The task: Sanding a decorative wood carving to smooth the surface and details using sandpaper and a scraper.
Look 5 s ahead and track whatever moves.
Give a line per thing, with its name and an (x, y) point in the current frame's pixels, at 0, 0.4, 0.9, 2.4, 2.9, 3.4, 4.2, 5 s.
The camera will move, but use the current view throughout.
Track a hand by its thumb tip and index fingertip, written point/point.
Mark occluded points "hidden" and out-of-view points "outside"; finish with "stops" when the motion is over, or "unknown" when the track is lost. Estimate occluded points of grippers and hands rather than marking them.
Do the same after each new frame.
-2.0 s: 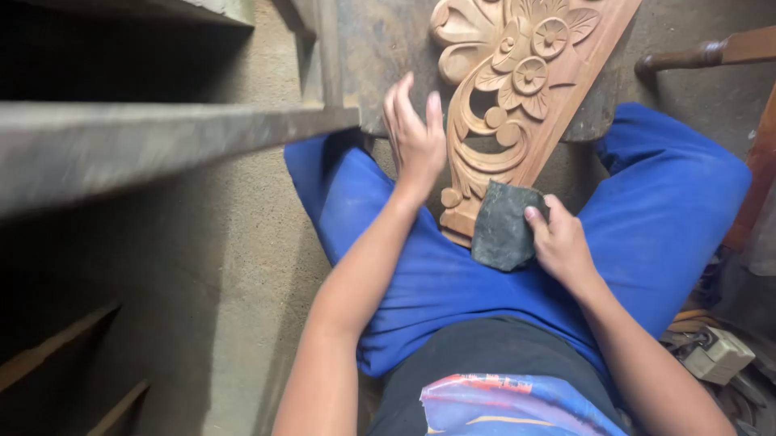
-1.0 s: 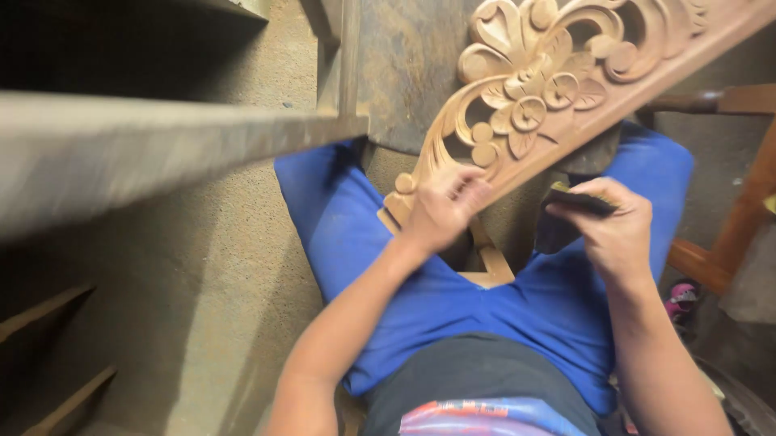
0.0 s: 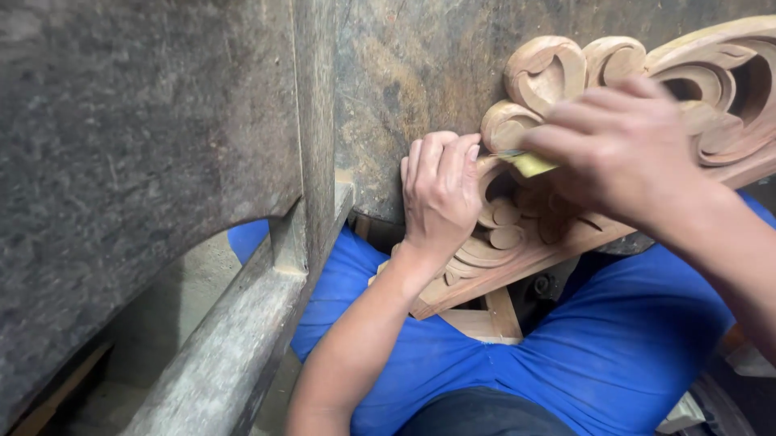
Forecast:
carved wooden floral panel: (594, 182) (585, 172) (580, 179) (583, 184) (600, 163) (580, 153) (585, 157) (578, 148)
gray and yellow sandpaper sheet: (533, 163) (557, 152) (552, 159) (538, 182) outside outside outside outside
left hand: (472, 152)/(475, 142) (470, 155)/(470, 151) (470, 157)/(470, 154) (480, 161)/(478, 159) (521, 178)/(523, 148) (570, 200)/(570, 174) (543, 269)/(542, 250) outside
right hand: (561, 135)/(534, 145) (582, 126)/(591, 136) (576, 141)/(569, 140) (560, 156)/(552, 159) unknown

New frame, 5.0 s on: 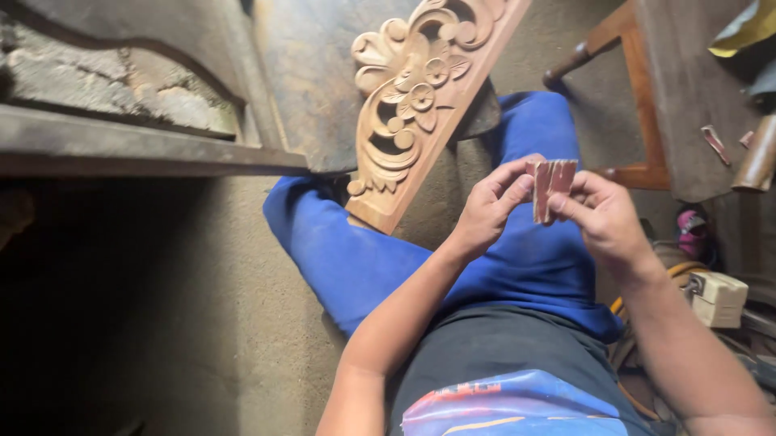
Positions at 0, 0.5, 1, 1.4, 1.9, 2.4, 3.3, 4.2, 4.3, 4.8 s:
small reddish sandpaper piece: (553, 188) (493, 213) (422, 200) (365, 198) (404, 192) (403, 119) (365, 81) (359, 72) (362, 72) (366, 83)
left hand: (528, 182)/(537, 170) (474, 214)/(469, 200) (407, 216)/(397, 195) (345, 207)/(339, 200) (381, 189)/(379, 192) (371, 112)/(378, 121) (329, 90)/(330, 94) stops
right hand: (553, 196)/(552, 185) (487, 218)/(490, 215) (414, 206)/(414, 202) (355, 204)/(357, 202) (377, 204)/(393, 202) (390, 129)/(394, 122) (348, 63)/(349, 67) (341, 59)/(347, 62) (343, 67)/(349, 65) (354, 65)/(352, 68)

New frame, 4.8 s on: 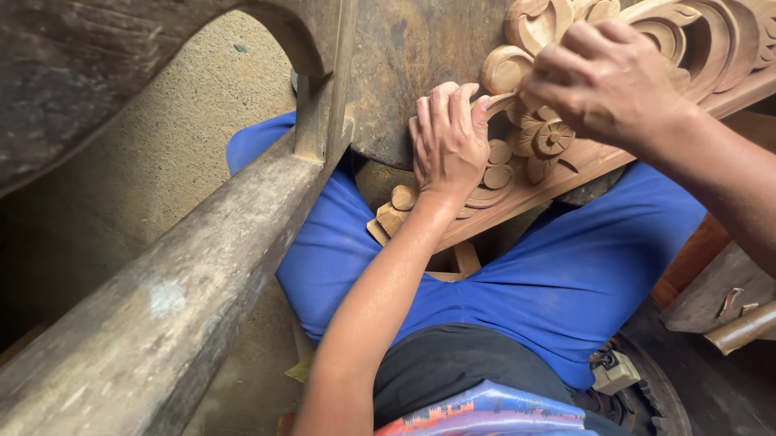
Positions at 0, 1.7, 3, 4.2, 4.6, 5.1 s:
carved wooden floral panel: (567, 115) (582, 104) (577, 103) (571, 127) (578, 126) (567, 128)
small reddish sandpaper piece: (524, 92) (646, 35) (662, 44) (670, 183) (608, 113) (634, 76)
left hand: (488, 99)/(473, 90) (491, 92)/(484, 81) (493, 82)/(487, 72) (515, 113)/(500, 96) (545, 35)/(549, 7) (549, 28)/(550, 1)
right hand: (539, 76)/(533, 76) (625, 31)/(633, 22) (657, 51)/(661, 58) (664, 164)/(662, 173) (602, 93)/(596, 110) (622, 61)/(612, 83)

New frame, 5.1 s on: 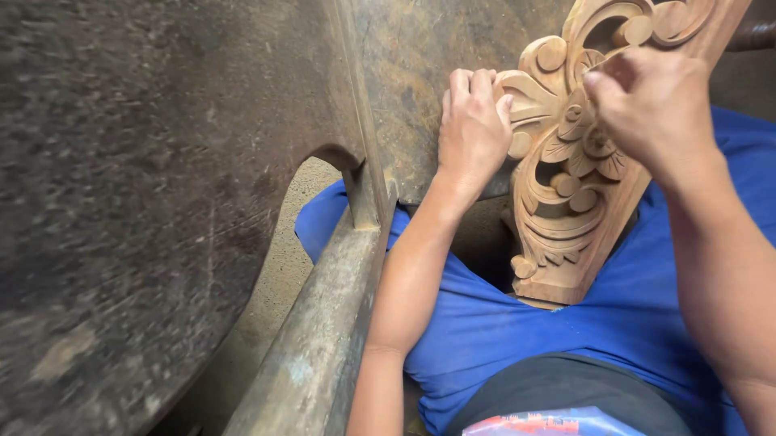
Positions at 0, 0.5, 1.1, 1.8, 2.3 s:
carved wooden floral panel: (594, 109) (588, 113) (600, 104) (602, 102) (611, 98)
small reddish sandpaper piece: (610, 67) (608, 70) (572, 139) (601, 130) (559, 119)
right hand: (588, 70)/(597, 81) (594, 64)/(609, 84) (560, 124)/(586, 141) (576, 128)/(586, 124) (564, 121)/(577, 144)

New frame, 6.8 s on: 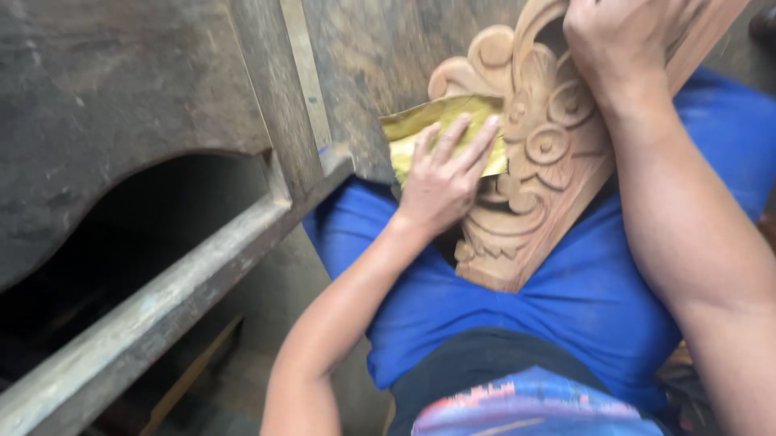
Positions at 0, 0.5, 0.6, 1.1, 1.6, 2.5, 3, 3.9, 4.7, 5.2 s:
carved wooden floral panel: hidden hidden (553, 120) (543, 117) (543, 117) (514, 84) (503, 77) (493, 88) (487, 93) (480, 86)
gray and yellow sandpaper sheet: (443, 136) (430, 163) (431, 108) (429, 184) (470, 171) (470, 78) (464, 63) (507, 81) (497, 98) (493, 77)
left hand: (473, 165)/(497, 140) (437, 177)/(456, 149) (429, 144)/(440, 99) (406, 170)/(419, 180) (452, 170)/(462, 171) (416, 62)/(421, 50) (415, 61)/(420, 53) (415, 63)/(420, 54) (418, 65)/(421, 58) (419, 68)/(423, 61)

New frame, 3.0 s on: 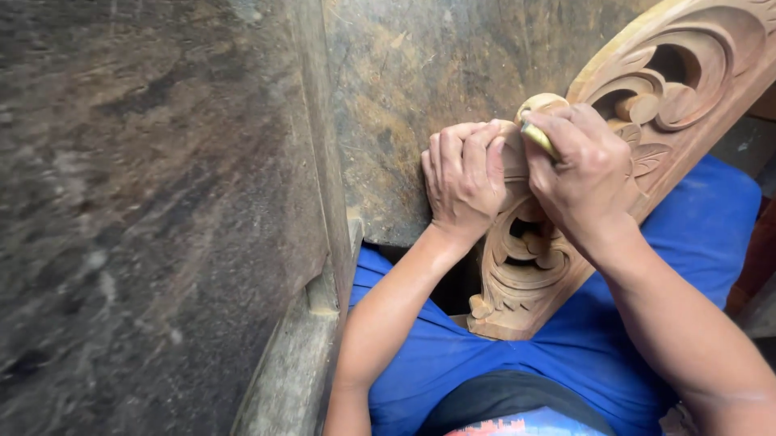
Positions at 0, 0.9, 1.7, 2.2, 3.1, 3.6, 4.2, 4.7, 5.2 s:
carved wooden floral panel: (588, 157) (583, 170) (579, 176) (575, 171) (588, 178) (602, 193) (633, 213) (661, 260) (697, 342)
gray and yellow sandpaper sheet: (538, 138) (593, 162) (569, 173) (557, 149) (569, 174) (601, 233) (655, 282) (690, 357) (669, 432)
left hand: (505, 143)/(497, 128) (502, 144)/(495, 129) (502, 144)/(493, 132) (502, 148)/(494, 136) (490, 144)/(486, 141) (481, 148)/(487, 145) (562, 214)/(574, 185) (544, 305)/(544, 282) outside/(675, 412)
right hand: (531, 131)/(530, 131) (571, 154)/(574, 162) (548, 142)/(566, 151) (556, 136)/(565, 154) (560, 113)/(568, 113) (589, 208)/(592, 200) (673, 254)/(686, 248) (706, 351)/(729, 341) (677, 419)/(696, 404)

